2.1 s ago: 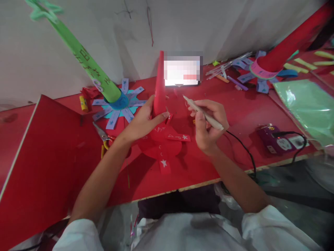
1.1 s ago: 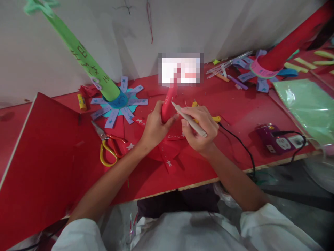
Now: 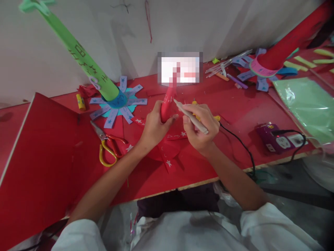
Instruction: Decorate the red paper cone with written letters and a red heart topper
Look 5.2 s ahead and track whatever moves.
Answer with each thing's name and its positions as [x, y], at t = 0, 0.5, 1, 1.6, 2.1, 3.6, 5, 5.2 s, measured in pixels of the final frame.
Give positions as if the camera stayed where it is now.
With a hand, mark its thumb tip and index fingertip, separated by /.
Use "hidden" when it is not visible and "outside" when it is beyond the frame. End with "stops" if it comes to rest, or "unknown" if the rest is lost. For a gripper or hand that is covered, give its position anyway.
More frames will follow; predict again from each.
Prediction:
red paper cone with star-tabbed base: [166, 109] [166, 108] [166, 109] [162, 107] [147, 99] [163, 122] stops
white marker pen: [191, 116] [193, 115] [191, 118] [202, 115] [204, 113] [190, 124] [189, 128] [189, 127]
left hand: [177, 115]/[169, 109] [177, 115]/[169, 109] [176, 115]/[168, 109] [174, 110]/[165, 102] [157, 100]/[156, 91] [179, 126]/[174, 113] stops
right hand: [185, 116]/[181, 109] [187, 116]/[184, 107] [184, 117]/[180, 111] [195, 113]/[193, 106] [198, 112]/[197, 103] [182, 124]/[181, 118] [181, 126]/[179, 121] [182, 123]/[181, 119]

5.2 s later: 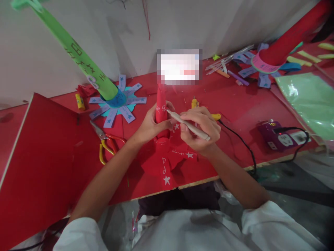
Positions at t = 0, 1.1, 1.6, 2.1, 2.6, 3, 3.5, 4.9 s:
red paper cone with star-tabbed base: [162, 121] [147, 109] [155, 102] [161, 105] [163, 111] [160, 108] [153, 104] [158, 104]
white marker pen: [188, 125] [195, 118] [196, 115] [197, 116] [200, 116] [198, 119] [197, 119] [195, 122]
left hand: [179, 124]/[172, 110] [155, 123]/[160, 98] [168, 114]/[156, 95] [178, 119]/[165, 92] [175, 116]/[172, 102] [172, 110]/[168, 101] [166, 106]/[154, 86] [165, 109]/[165, 102]
right hand: [181, 122]/[180, 118] [188, 116]/[187, 112] [190, 115]/[190, 109] [190, 116]/[190, 110] [192, 118]/[193, 109] [190, 120]/[191, 112] [188, 121]/[190, 112] [188, 124]/[189, 115]

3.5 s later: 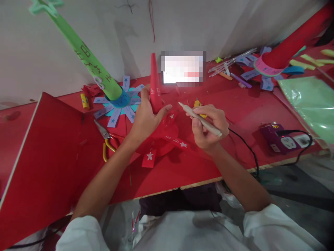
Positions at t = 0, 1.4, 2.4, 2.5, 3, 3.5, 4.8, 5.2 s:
red paper cone with star-tabbed base: [157, 105] [162, 104] [159, 108] [158, 108] [159, 103] [159, 102] [169, 108] [169, 108]
white marker pen: [201, 119] [199, 123] [196, 123] [196, 124] [196, 124] [196, 124] [186, 117] [187, 117]
left hand: [170, 107]/[159, 87] [169, 110]/[169, 103] [167, 106]/[165, 97] [165, 111]/[166, 108] [168, 103]/[161, 100] [172, 103]/[160, 102] [178, 113]/[173, 110] [177, 114]/[173, 110]
right hand: [192, 121]/[194, 112] [192, 124]/[194, 115] [188, 125]/[190, 118] [188, 125]/[190, 118] [189, 125]/[189, 118] [190, 126]/[190, 118] [180, 118]/[176, 109] [182, 118]/[177, 110]

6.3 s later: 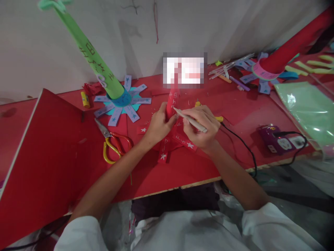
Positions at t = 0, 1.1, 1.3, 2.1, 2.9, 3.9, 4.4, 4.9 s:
red paper cone with star-tabbed base: [171, 107] [171, 107] [172, 107] [174, 109] [172, 109] [172, 109] [172, 108] [166, 87]
white marker pen: [190, 120] [187, 123] [188, 123] [195, 124] [187, 116] [186, 118] [187, 121] [210, 111]
left hand: [178, 115]/[174, 111] [178, 114]/[172, 113] [179, 114]/[173, 112] [183, 123]/[175, 102] [179, 119]/[171, 109] [177, 119]/[171, 109] [178, 119]/[171, 110] [179, 106]/[163, 92]
right hand: [185, 119]/[181, 114] [182, 121]/[176, 117] [182, 120]/[176, 116] [188, 121]/[183, 117] [183, 115]/[178, 110] [181, 117]/[176, 113] [181, 119]/[176, 115] [201, 117]/[199, 104]

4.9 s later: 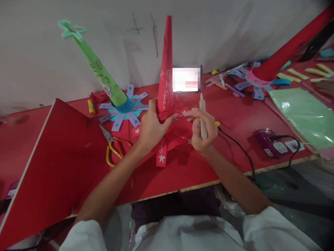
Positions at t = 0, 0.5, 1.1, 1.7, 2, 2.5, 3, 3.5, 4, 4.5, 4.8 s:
red paper cone with star-tabbed base: [165, 96] [158, 118] [159, 122] [163, 121] [161, 121] [161, 122] [159, 121] [160, 119] [152, 115] [152, 104] [152, 104]
white marker pen: [203, 117] [191, 115] [173, 122] [173, 127] [172, 127] [172, 129] [174, 119] [178, 90] [198, 102] [180, 117] [173, 124]
small red paper piece: hidden hidden hidden hidden hidden hidden hidden hidden [184, 106] [169, 119] [164, 129]
left hand: [177, 113]/[162, 100] [167, 134]/[155, 117] [167, 137]/[160, 120] [163, 136]/[159, 119] [167, 140]/[158, 116] [165, 140]/[158, 116] [164, 136]/[157, 115] [164, 136]/[156, 115] [159, 127]/[150, 113] [149, 122]/[150, 117] [161, 131]/[161, 131]
right hand: [196, 123]/[193, 111] [185, 120]/[182, 109] [164, 132]/[165, 121] [159, 136]/[162, 118] [158, 135]/[160, 120] [158, 136]/[159, 121] [166, 127]/[165, 118] [178, 101]/[173, 93] [187, 107]/[190, 101] [171, 124]/[173, 120] [167, 131]/[165, 126]

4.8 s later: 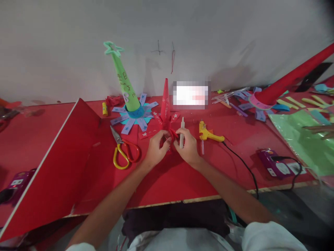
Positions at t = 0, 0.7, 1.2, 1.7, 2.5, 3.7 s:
small red paper piece: [173, 136] [171, 134] [168, 135] [159, 133] [107, 148] [136, 98]
yellow-handled scissors: [119, 147] [119, 147] [119, 147] [119, 147] [119, 147] [165, 137]
left hand: [171, 138]/[169, 138] [168, 134]/[166, 137] [167, 136]/[167, 134] [158, 133]/[156, 134] [109, 149]/[107, 150] [137, 97]/[132, 101]
right hand: [175, 138]/[175, 134] [178, 135]/[179, 132] [176, 138]/[171, 134] [191, 134]/[181, 124] [125, 152]/[118, 141] [164, 139]/[169, 146]

